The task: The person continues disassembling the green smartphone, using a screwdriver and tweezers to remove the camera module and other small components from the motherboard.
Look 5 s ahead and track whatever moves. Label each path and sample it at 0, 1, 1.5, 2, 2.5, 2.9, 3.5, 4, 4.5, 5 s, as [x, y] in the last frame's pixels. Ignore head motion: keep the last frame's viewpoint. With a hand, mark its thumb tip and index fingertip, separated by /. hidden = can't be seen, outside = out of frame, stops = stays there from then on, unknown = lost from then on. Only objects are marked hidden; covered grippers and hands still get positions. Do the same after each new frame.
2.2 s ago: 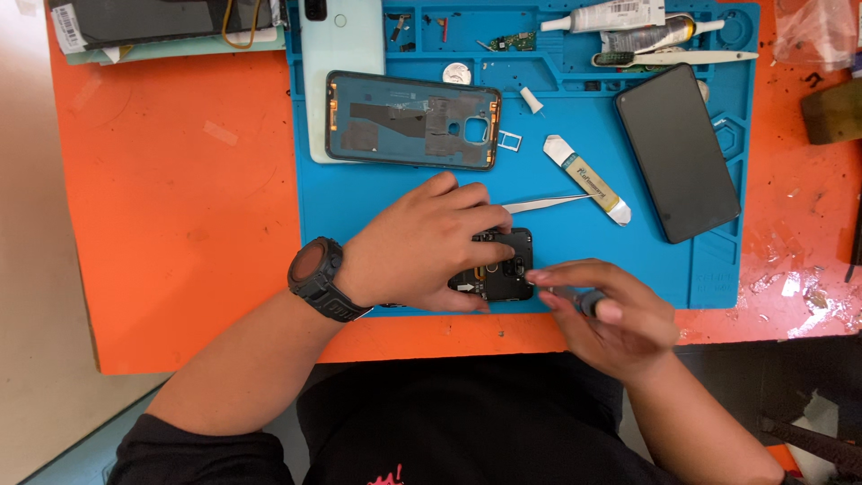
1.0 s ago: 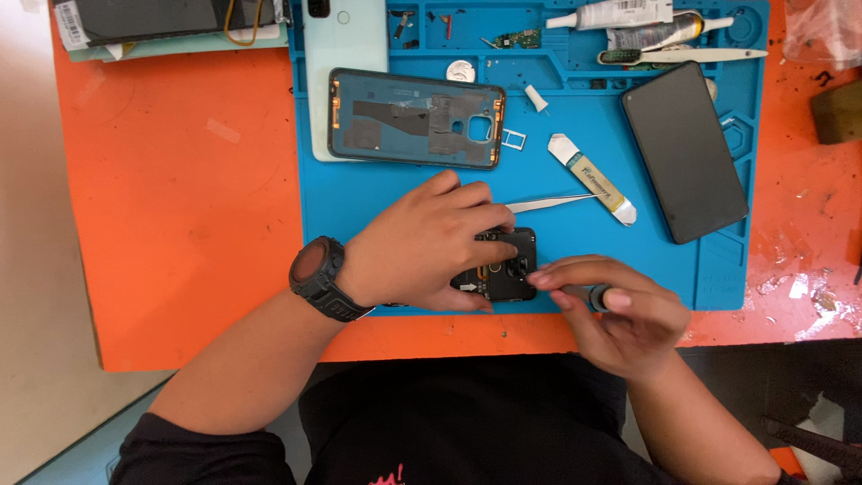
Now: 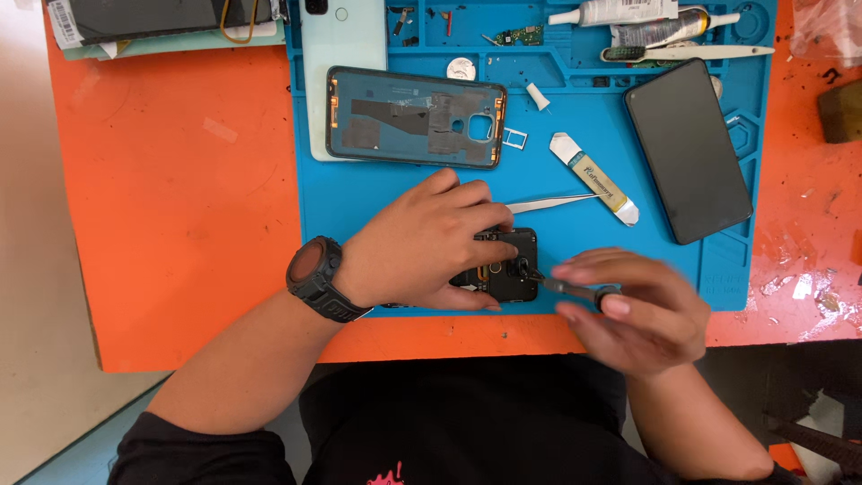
silver precision screwdriver: [572, 288] [582, 282] [584, 278] [581, 275] [586, 271] [582, 275] [582, 263] [617, 239] [634, 236] [618, 221]
left hand: [496, 307]/[508, 253] [495, 310]/[506, 255] [494, 309]/[510, 254] [493, 314]/[510, 254] [494, 314]/[508, 251] [504, 278]/[503, 231] [505, 259]/[505, 231] [529, 272]/[522, 262] [516, 258]/[512, 250] [483, 248]/[494, 224]
right hand: [558, 309]/[609, 303] [596, 292]/[625, 288] [584, 284]/[622, 283] [575, 287]/[616, 281] [575, 283]/[621, 269] [573, 290]/[624, 280] [556, 279]/[629, 258] [596, 241]/[695, 223] [619, 236]/[720, 222] [614, 227]/[613, 206]

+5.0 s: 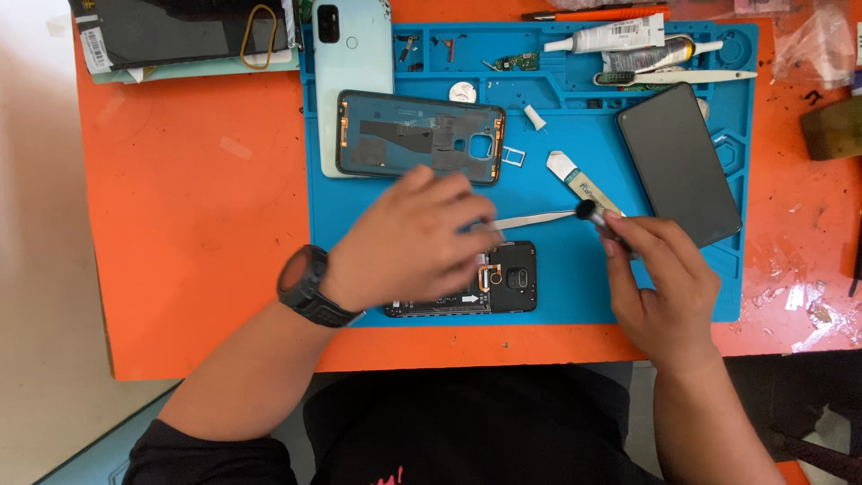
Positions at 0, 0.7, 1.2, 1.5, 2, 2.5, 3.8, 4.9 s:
silver precision screwdriver: [613, 234] [623, 237] [610, 244] [565, 261] [553, 262] [550, 286] stops
left hand: [484, 260]/[494, 237] [497, 289]/[507, 278] [497, 284]/[507, 282] [483, 294]/[474, 294] [480, 292]/[476, 296] [476, 293]/[463, 295] [479, 291]/[469, 289] [480, 290]/[477, 287]
right hand: [609, 240]/[607, 220] [612, 243]/[715, 230] [596, 251]/[679, 243] [549, 274]/[620, 256] [539, 276]/[609, 255] [525, 293]/[584, 288] [541, 297]/[571, 292] [553, 298]/[566, 295]

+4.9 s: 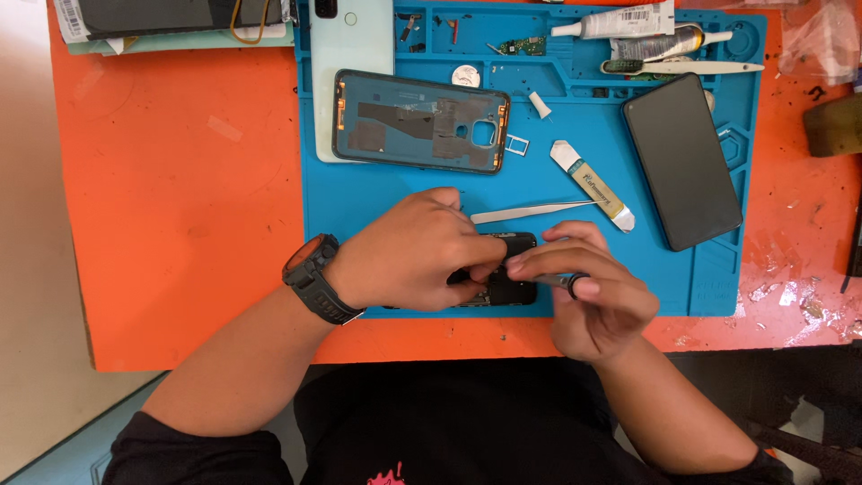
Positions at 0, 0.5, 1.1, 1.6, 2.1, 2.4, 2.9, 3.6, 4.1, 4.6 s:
silver precision screwdriver: [552, 279] [545, 282] [542, 274] [550, 251] [552, 249] [563, 247] [610, 218] [629, 219] [597, 216] [578, 247]
left hand: [480, 282]/[477, 279] [481, 283]/[476, 280] [482, 284]/[473, 283] [481, 284]/[469, 283] [483, 272]/[468, 279] [484, 277]/[469, 278] [515, 274]/[488, 251] [445, 198]/[444, 205] [464, 222]/[457, 208] [466, 312]/[481, 241]
right hand: [557, 292]/[572, 289] [536, 288]/[571, 296] [526, 285]/[571, 280] [533, 265]/[598, 245] [532, 260]/[597, 238] [543, 256]/[619, 237] [601, 215]/[679, 186] [620, 218]/[720, 200] [589, 217]/[604, 216] [574, 263]/[568, 241]

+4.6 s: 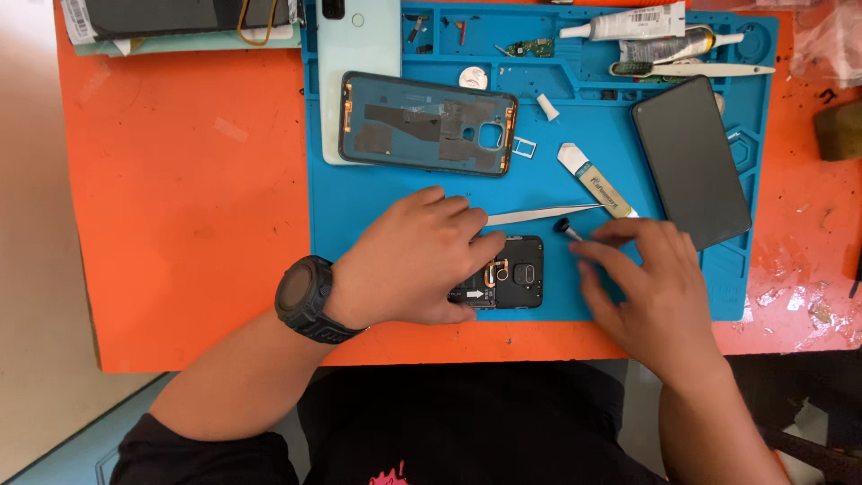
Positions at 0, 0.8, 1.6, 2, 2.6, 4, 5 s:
opened smartphone with exposed battery: [466, 273] [462, 280] [466, 273] [477, 284] [480, 190] [488, 186] [497, 198]
black plastic motherboard cover: [520, 272] [515, 289] [601, 201] [584, 182] hidden hidden [573, 179]
fingerprint sensor with orange flex cable: [497, 272] [497, 272] [497, 272] [491, 244] [476, 181] [489, 174] hidden
left hand: [473, 313]/[488, 242] [475, 313]/[500, 218] [468, 314]/[483, 242] [470, 313]/[511, 255] [514, 230]/[484, 131] [494, 205]/[480, 135] [503, 215]/[496, 148]
right hand: [582, 265]/[576, 242] [506, 260]/[488, 249] [589, 175]/[588, 154] [567, 155]/[565, 142] [539, 179]/[546, 115] [515, 195]/[519, 172] [476, 229]/[497, 175]

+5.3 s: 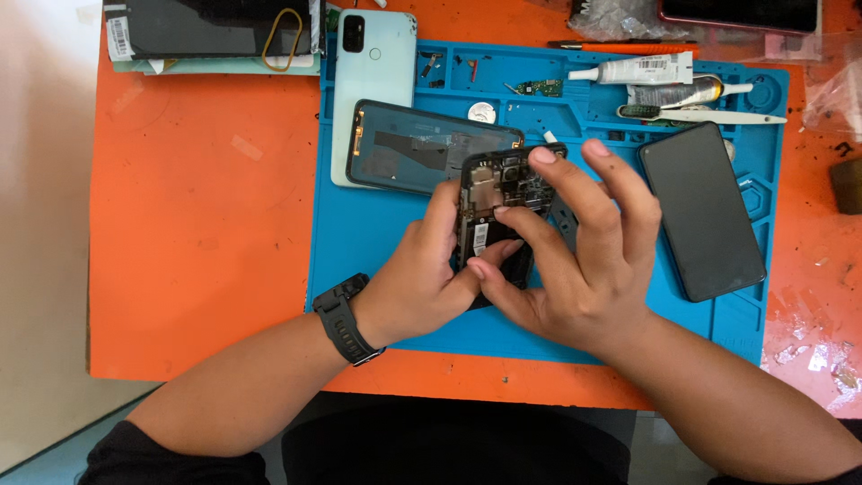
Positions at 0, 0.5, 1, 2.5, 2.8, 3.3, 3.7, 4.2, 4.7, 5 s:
opened smartphone with exposed battery: [501, 226] [504, 231] [496, 233] [485, 209] [492, 216] [474, 207] [437, 190] [498, 243] [499, 245] [503, 263]
fingerprint sensor with orange flex cable: hidden hidden [504, 225] [486, 196] [495, 207] hidden hidden hidden hidden hidden
left hand: [509, 249]/[500, 181] [516, 253]/[503, 189] [509, 247]/[499, 185] [481, 210]/[482, 152] [487, 217]/[492, 159] [483, 222]/[472, 150] [449, 211]/[412, 119] [500, 255]/[496, 189] [503, 257]/[499, 184] [502, 283]/[501, 207]
right hand: [477, 264]/[507, 209] [502, 259]/[546, 214] [535, 223]/[522, 207] [506, 210]/[507, 193] [497, 226]/[507, 183] [603, 227]/[606, 228] [516, 197]/[509, 196] [560, 178]/[542, 175] [558, 212]/[569, 147] [570, 250]/[595, 179]

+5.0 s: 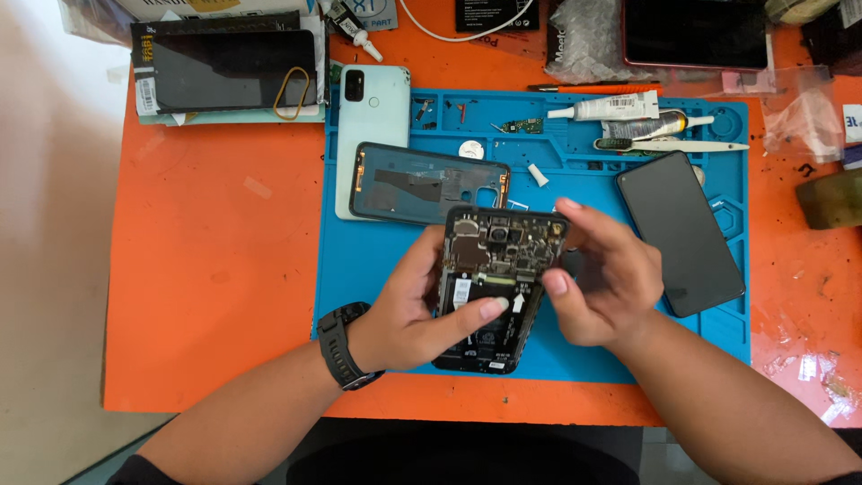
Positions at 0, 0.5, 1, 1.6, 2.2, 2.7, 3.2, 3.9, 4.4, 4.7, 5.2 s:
opened smartphone with exposed battery: [493, 288] [494, 287] [494, 286] [500, 289] [493, 275] [493, 274] [486, 260] [483, 251] [488, 257] stops
left hand: [492, 307]/[489, 237] [494, 307]/[487, 237] [493, 304]/[490, 235] [496, 306]/[494, 235] [495, 293]/[488, 222] [494, 290]/[490, 222] [492, 278]/[479, 216] [492, 264]/[479, 206] [499, 268]/[485, 210] stops
right hand: [555, 274]/[573, 209] [563, 281]/[573, 212] [556, 260]/[566, 206] [569, 251]/[570, 211] [539, 257]/[525, 236] [527, 274]/[526, 249] [525, 256]/[521, 232] [536, 257]/[510, 226] [526, 235]/[513, 217] [525, 229]/[508, 221] [513, 228]/[522, 189]

